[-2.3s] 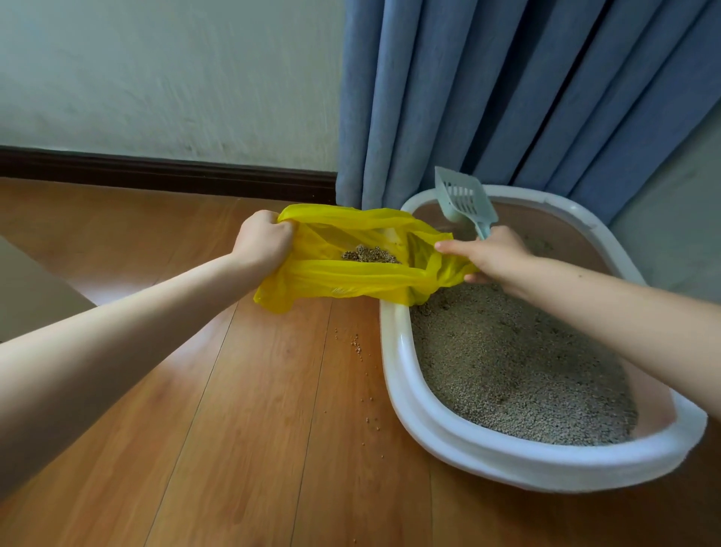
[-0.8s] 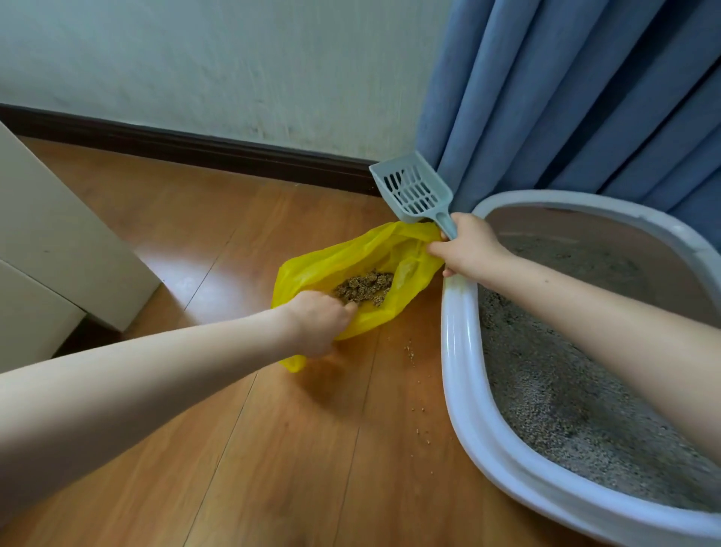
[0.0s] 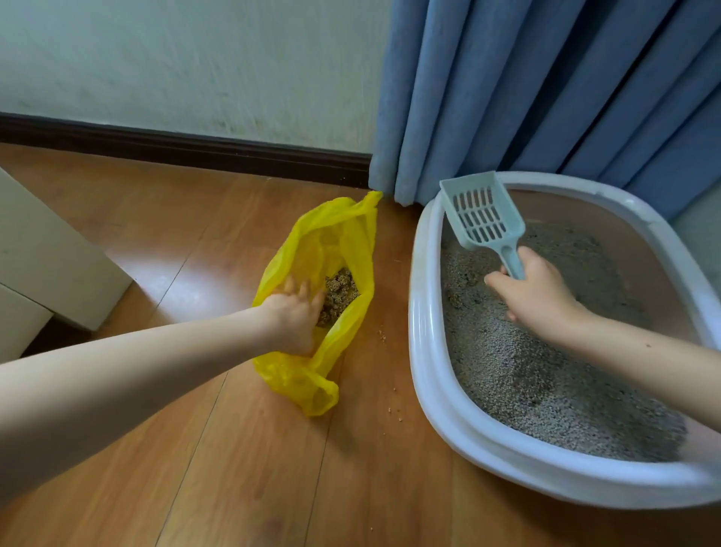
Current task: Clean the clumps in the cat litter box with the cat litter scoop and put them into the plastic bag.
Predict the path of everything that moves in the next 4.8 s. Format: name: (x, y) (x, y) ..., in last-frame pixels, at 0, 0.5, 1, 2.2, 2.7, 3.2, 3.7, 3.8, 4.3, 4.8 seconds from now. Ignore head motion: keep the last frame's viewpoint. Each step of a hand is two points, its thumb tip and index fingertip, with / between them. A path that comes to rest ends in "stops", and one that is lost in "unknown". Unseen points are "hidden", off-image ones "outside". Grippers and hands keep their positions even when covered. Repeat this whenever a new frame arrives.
yellow plastic bag: (322, 299) (336, 304) (336, 304) (336, 304) (336, 304) (336, 304) (336, 304) (336, 304) (318, 309) (307, 311)
light blue slotted litter scoop: (482, 213) (549, 272) (550, 253) (495, 342) (532, 306) (535, 308) (526, 280) (521, 286) (422, 257) (342, 278)
left hand: (307, 332)/(322, 286) (420, 281)/(416, 278) (466, 370)/(473, 345) (462, 425)/(485, 396) (463, 400)/(470, 379) (460, 402)/(471, 382) (456, 375)/(469, 357) (435, 322)/(446, 304) (312, 282)/(296, 254) (289, 265)/(287, 253)
right hand: (488, 273)/(502, 277) (585, 261)/(600, 283) (587, 239)/(590, 243) (517, 314)/(530, 332) (577, 299)/(571, 313) (583, 301)/(574, 317) (576, 280)/(575, 302) (572, 280)/(564, 296) (471, 243)/(475, 270) (368, 267)/(376, 275)

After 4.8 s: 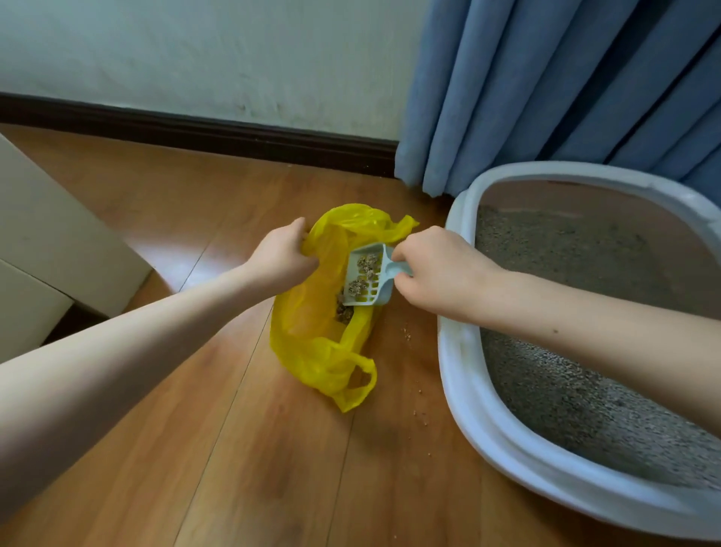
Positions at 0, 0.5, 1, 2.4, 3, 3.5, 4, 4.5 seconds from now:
yellow plastic bag: (330, 307) (340, 286) (359, 305) stops
light blue slotted litter scoop: (371, 274) (380, 272) (411, 318) (682, 322) (581, 241) (509, 241) (506, 269) (546, 300)
left hand: (312, 258)/(310, 245) (297, 254)/(312, 236) (317, 260)/(331, 230) (478, 340)/(486, 295) (482, 357)/(479, 308) (473, 355)/(476, 302) (479, 370)/(486, 317) (494, 406)/(490, 376)
right hand: (400, 263)/(407, 272) (430, 270)/(409, 274) (455, 293)/(429, 302) outside (632, 225)/(648, 236) (530, 227)/(529, 238) (548, 266)/(545, 281) (554, 264)/(581, 268)

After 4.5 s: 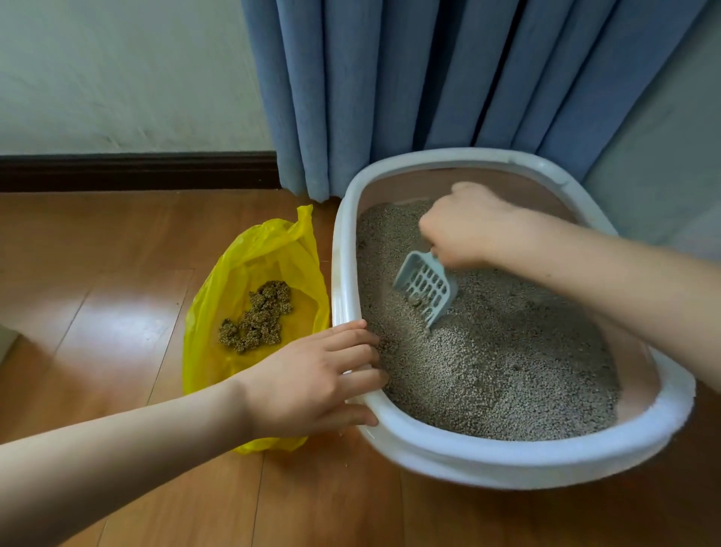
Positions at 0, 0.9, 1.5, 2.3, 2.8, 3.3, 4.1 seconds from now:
light blue slotted litter scoop: (426, 286) (416, 318) (434, 308) (295, 288) (274, 276) (460, 267) (456, 261)
left hand: (380, 406)/(380, 374) (375, 403)/(389, 377) (367, 402)/(387, 378) (364, 395)/(385, 374) (363, 393)/(387, 372) (359, 383)/(377, 352) (351, 360)/(362, 337)
right hand: (427, 250)/(447, 250) (453, 307)/(455, 321) (477, 291)/(477, 312) (320, 275)/(348, 274) (318, 280)/(342, 279) (506, 253)/(522, 286) (475, 240)/(487, 242)

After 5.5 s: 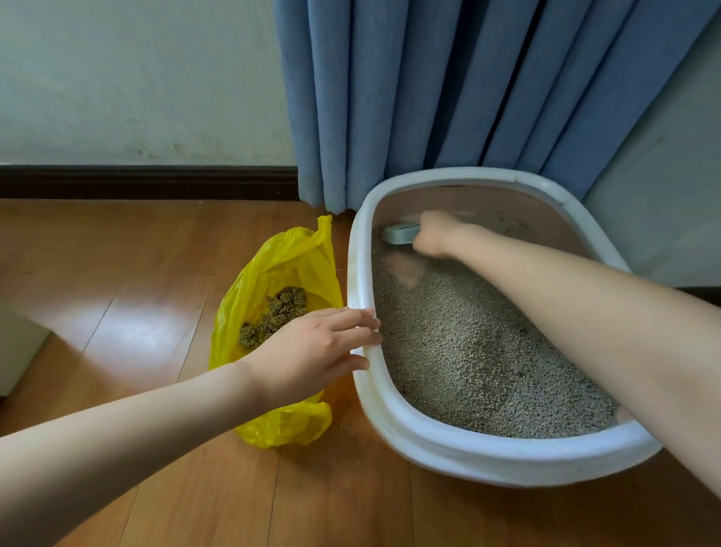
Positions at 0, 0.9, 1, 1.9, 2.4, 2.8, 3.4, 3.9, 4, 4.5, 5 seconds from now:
light blue slotted litter scoop: (401, 233) (519, 265) (539, 274) (576, 309) (546, 287) (504, 279) (472, 303) (458, 325) (457, 326) (458, 349) (456, 366)
left hand: (367, 361)/(376, 344) (373, 361)/(378, 342) (373, 360)/(378, 342) (377, 348)/(381, 329) (381, 346)/(384, 319) stops
right hand: (421, 239)/(420, 236) (556, 272)/(570, 286) (565, 254)/(592, 283) (604, 287)/(614, 294) (561, 258)/(578, 268) (510, 254)/(519, 267) (481, 274)/(491, 283) (470, 290)/(478, 303) (468, 292)/(476, 303) (453, 321)/(478, 327) (448, 345)/(474, 352)

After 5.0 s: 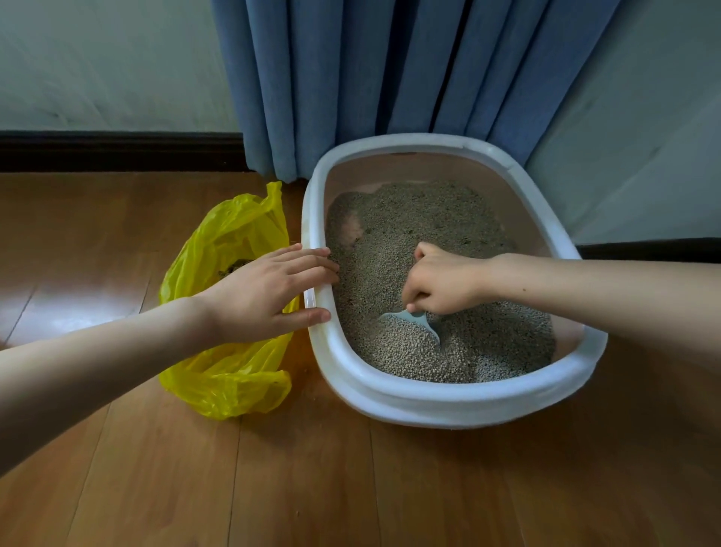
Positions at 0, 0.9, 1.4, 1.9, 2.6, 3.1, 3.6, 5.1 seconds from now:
light blue slotted litter scoop: (411, 326) (405, 294) (414, 295) (411, 292) (346, 212) (227, 240) (352, 201) (448, 211)
left hand: (332, 312)/(339, 280) (331, 312)/(340, 279) (330, 312)/(341, 278) (330, 312)/(343, 277) (255, 243)/(265, 218) (176, 257)/(173, 235) (214, 239)/(198, 200) (328, 295)/(327, 250)
right hand: (403, 307)/(427, 311) (431, 264)/(455, 278) (447, 267)/(472, 275) (442, 263)/(464, 275) (388, 231)/(401, 244) (288, 247)/(273, 249) (396, 212)/(396, 233) (466, 187)/(482, 195)

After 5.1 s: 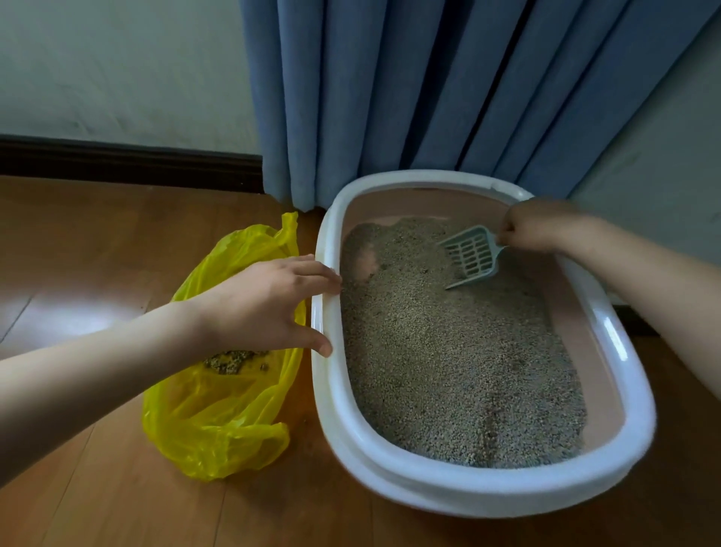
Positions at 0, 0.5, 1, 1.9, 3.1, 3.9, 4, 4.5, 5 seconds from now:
light blue slotted litter scoop: (472, 255) (380, 293) (399, 351) (421, 318) (240, 289) (519, 287) (525, 292) (477, 331) (432, 380)
left hand: (339, 351)/(342, 293) (335, 350)/(343, 289) (336, 351)/(346, 290) (333, 348)/(351, 283) (170, 273)/(171, 240) (354, 367)/(364, 317) (364, 396)/(371, 338) (362, 413)/(356, 362) (360, 413)/(354, 362)
right hand: (494, 232)/(510, 242) (383, 270)/(399, 276) (405, 330)/(419, 345) (460, 299)/(490, 319) (333, 301)/(329, 308) (548, 270)/(568, 279) (567, 271)/(571, 285) (490, 313)/(524, 313) (432, 371)/(449, 376)

